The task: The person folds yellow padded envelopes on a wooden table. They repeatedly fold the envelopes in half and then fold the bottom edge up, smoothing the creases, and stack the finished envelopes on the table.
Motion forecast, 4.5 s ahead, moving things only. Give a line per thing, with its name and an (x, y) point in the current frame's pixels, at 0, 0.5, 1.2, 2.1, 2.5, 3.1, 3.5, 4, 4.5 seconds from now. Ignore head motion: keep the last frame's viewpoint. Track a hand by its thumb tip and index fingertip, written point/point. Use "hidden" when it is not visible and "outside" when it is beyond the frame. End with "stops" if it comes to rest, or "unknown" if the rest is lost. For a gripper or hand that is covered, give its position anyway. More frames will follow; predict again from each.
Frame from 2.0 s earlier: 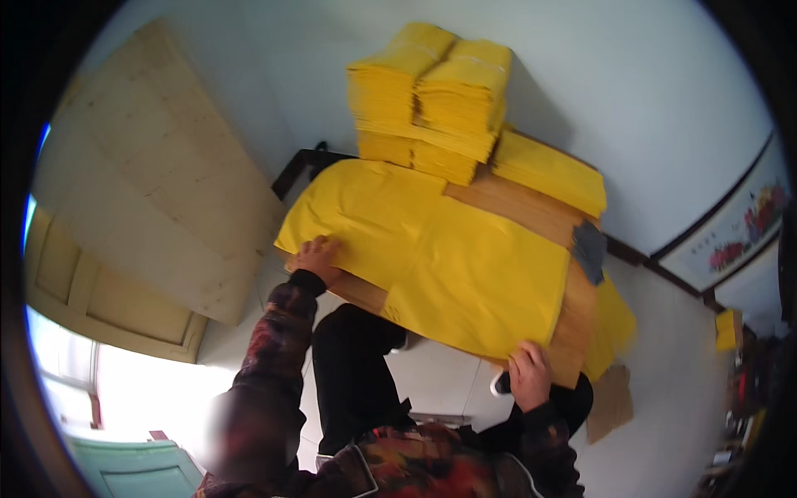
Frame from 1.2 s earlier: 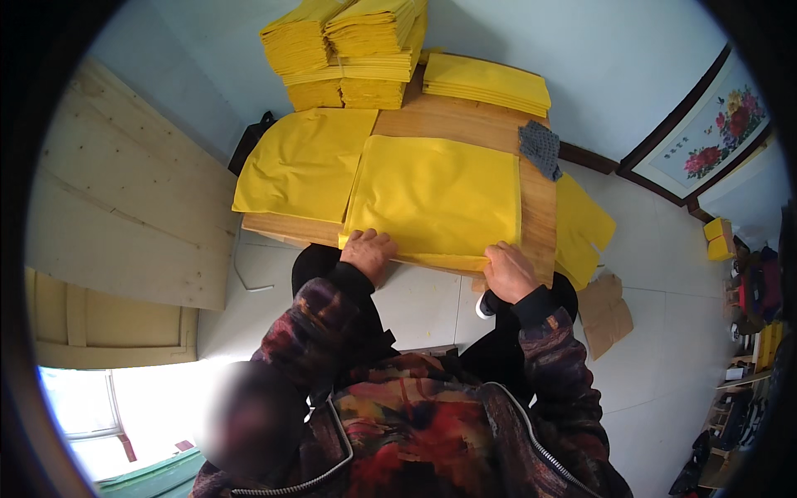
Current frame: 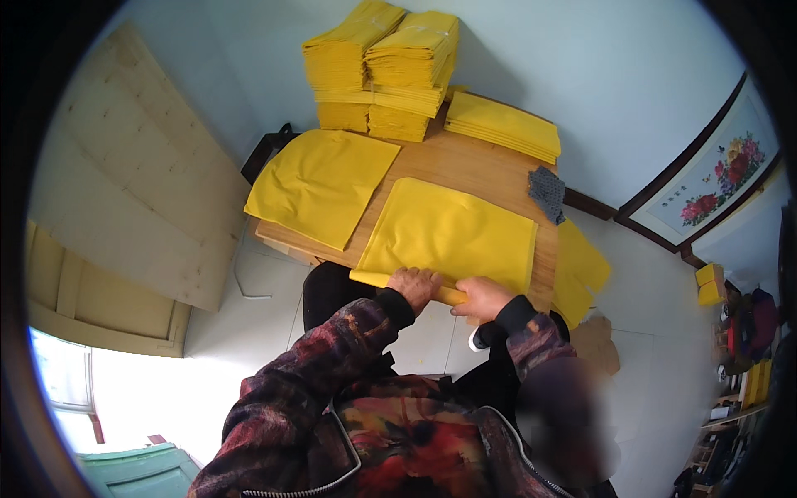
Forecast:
thin stack of yellow paper sheets: (451, 243) (453, 245) (454, 249) (449, 257) (447, 258) (438, 272) (435, 284) (420, 304) (423, 303)
left hand: (432, 291)/(430, 280) (424, 293)/(425, 283) (430, 291)/(429, 280) (422, 286)/(425, 275) (428, 287)/(430, 272) (414, 294)/(416, 282) (414, 289)/(414, 279) (401, 309)/(409, 293) (395, 300)/(401, 287)
right hand: (455, 314)/(466, 301) (461, 305)/(466, 294) (463, 306)/(466, 296) (458, 300)/(461, 288) (452, 299)/(457, 286) (453, 298)/(460, 282) (445, 308)/(453, 288) (447, 324)/(449, 296) (436, 332)/(430, 304)

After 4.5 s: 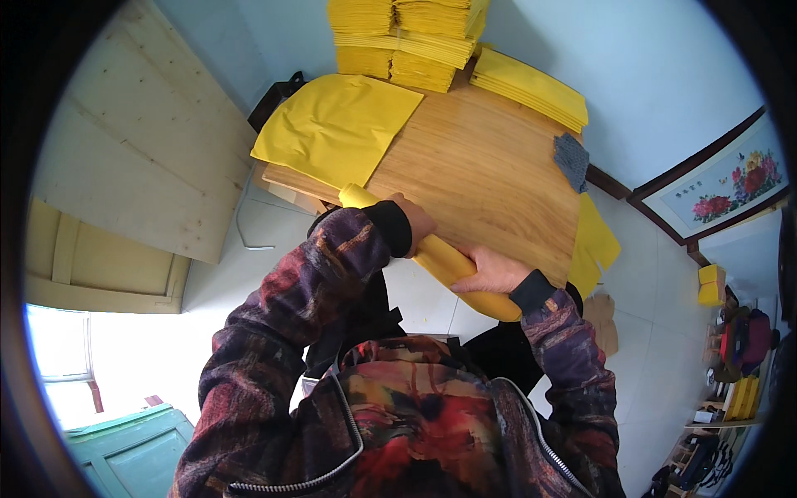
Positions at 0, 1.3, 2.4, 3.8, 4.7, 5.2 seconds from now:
thin stack of yellow paper sheets: (440, 258) (449, 213) (492, 110) (412, 179) (432, 199) (442, 210)
left hand: (410, 253)/(417, 239) (452, 242)/(466, 226) (514, 161)/(514, 140) (385, 125)/(402, 130) (426, 163)/(428, 159) (396, 183)/(436, 179)
right hand: (452, 290)/(446, 260) (470, 254)/(449, 232) (459, 195)/(463, 160) (465, 196)/(429, 197) (431, 228)/(427, 207) (464, 248)/(445, 237)

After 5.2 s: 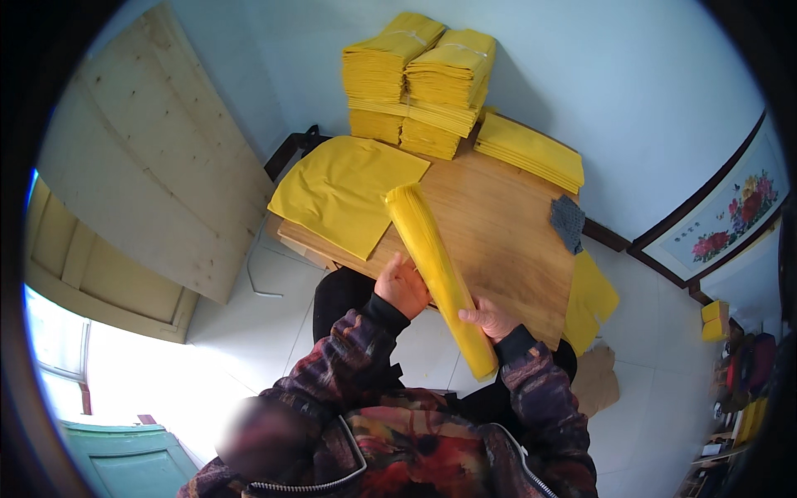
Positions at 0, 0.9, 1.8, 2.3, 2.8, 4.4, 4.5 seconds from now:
thin stack of yellow paper sheets: (442, 276) (448, 283) (456, 268) (458, 252) (461, 250) (465, 242) (464, 242)
left hand: (401, 251)/(438, 247) (436, 275)/(439, 263) (441, 276)/(450, 267) (429, 313)/(428, 306) (434, 329)/(441, 306) (395, 231)/(384, 228) (395, 231)/(385, 228)
right hand: (461, 312)/(445, 301) (462, 309)/(461, 287) (489, 268)/(488, 260) (492, 227)/(491, 221) (496, 190)/(489, 187) (537, 264)/(542, 255) (537, 264)/(542, 255)

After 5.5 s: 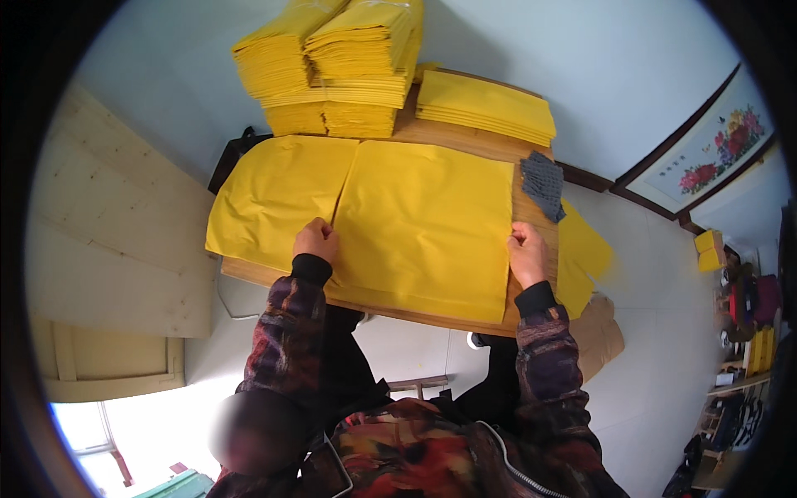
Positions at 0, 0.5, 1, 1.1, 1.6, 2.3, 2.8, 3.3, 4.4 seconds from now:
thin stack of yellow paper sheets: (423, 229) (421, 229) (424, 231) (425, 231) (424, 230) (423, 228) (423, 228) (420, 224) (429, 254)
left hand: (333, 232)/(328, 234) (330, 230)/(323, 232) (332, 229)/(325, 232) (332, 228)/(326, 232) (333, 227)/(327, 230) (355, 258)/(350, 245) (412, 323)/(405, 277) (363, 315)/(351, 276) (348, 320)/(349, 313)
right hand: (511, 238)/(513, 226) (508, 237)/(512, 226) (509, 230)/(516, 222) (506, 235)/(516, 223) (479, 265)/(481, 251) (465, 282)/(466, 268) (449, 304)/(447, 291) (448, 307)/(449, 289) (496, 351)/(488, 308)

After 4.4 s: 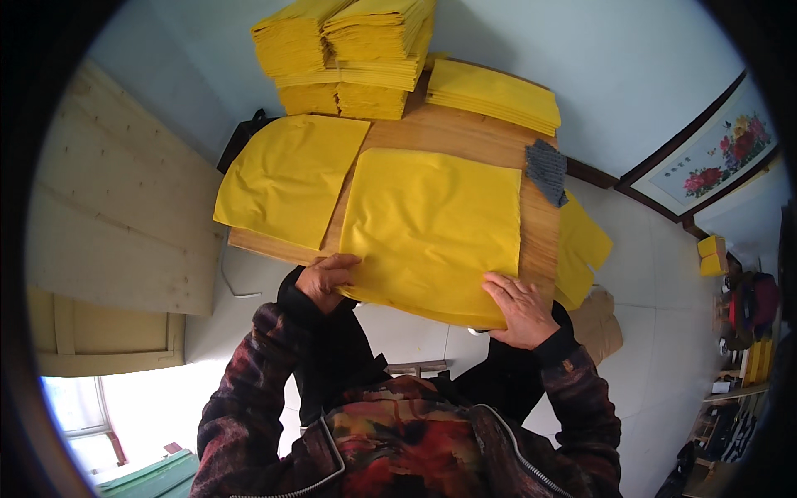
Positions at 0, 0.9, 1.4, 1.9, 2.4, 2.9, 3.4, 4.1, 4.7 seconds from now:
thin stack of yellow paper sheets: (433, 232) (431, 235) (432, 229) (434, 224) stops
left hand: (351, 292)/(353, 285) (343, 287)/(366, 270) (348, 276)/(356, 267) (345, 249)/(344, 251) (349, 236)/(341, 243) (350, 235)/(341, 239) (356, 238)/(346, 239) (390, 245)/(399, 224) (439, 273)/(436, 232)
right hand: (496, 330)/(489, 286) (518, 314)/(492, 292) (506, 320)/(497, 283) (511, 279)/(511, 269) (511, 251)/(519, 256) stops

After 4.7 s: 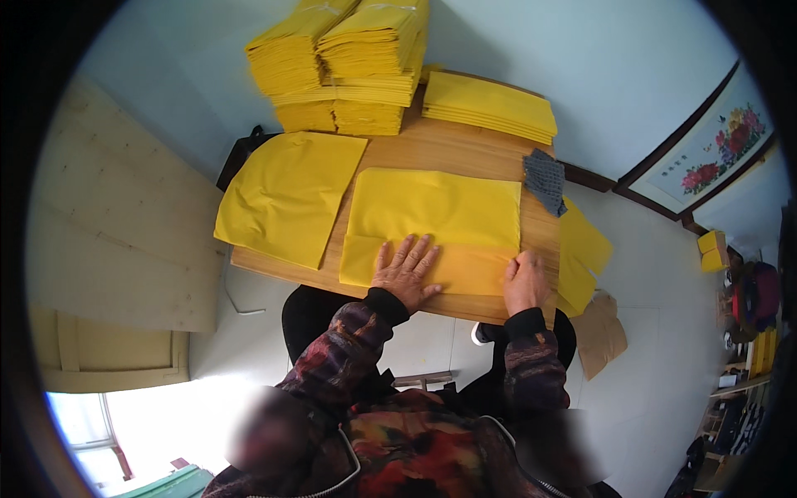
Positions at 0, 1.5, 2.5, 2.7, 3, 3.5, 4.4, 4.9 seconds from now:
left hand: (442, 288)/(437, 248) (380, 274)/(370, 234) (380, 274)/(366, 234) (382, 273)/(365, 232) (382, 272)/(364, 233) (379, 272)/(364, 233) (479, 300)/(478, 259) (396, 283)/(386, 245)
right hand: (513, 263)/(520, 263) (501, 261)/(508, 241) (508, 261)/(519, 263) (510, 261)/(519, 263) (512, 260)/(521, 260) (512, 259)/(522, 259) (510, 257)/(509, 241) (453, 261)/(457, 239)

